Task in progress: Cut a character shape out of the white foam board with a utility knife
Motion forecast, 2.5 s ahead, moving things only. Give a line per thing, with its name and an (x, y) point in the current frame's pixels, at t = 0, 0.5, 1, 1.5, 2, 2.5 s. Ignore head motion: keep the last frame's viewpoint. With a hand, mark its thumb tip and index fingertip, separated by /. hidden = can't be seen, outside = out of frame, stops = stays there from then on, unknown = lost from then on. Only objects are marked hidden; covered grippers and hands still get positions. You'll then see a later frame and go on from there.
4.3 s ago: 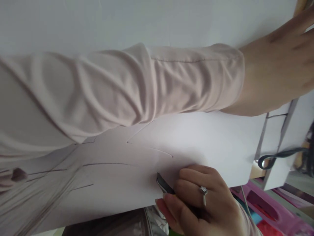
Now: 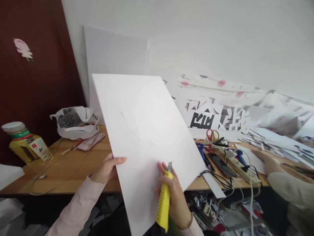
white foam board with cut lines: (146, 134) (149, 153) (152, 161) (156, 162) (156, 163) (155, 167)
yellow utility knife: (164, 199) (133, 194) (128, 189) (129, 185) (130, 186) (136, 184)
left hand: (127, 159)/(129, 152) (116, 153)/(119, 157) (122, 165)/(123, 159) (122, 165)/(123, 159) (123, 161)/(123, 158) (126, 158)/(128, 156)
right hand: (159, 186)/(158, 184) (132, 184)/(130, 181) (128, 180)/(125, 178) (129, 176)/(126, 175) (129, 179)/(125, 177) (136, 176)/(133, 173)

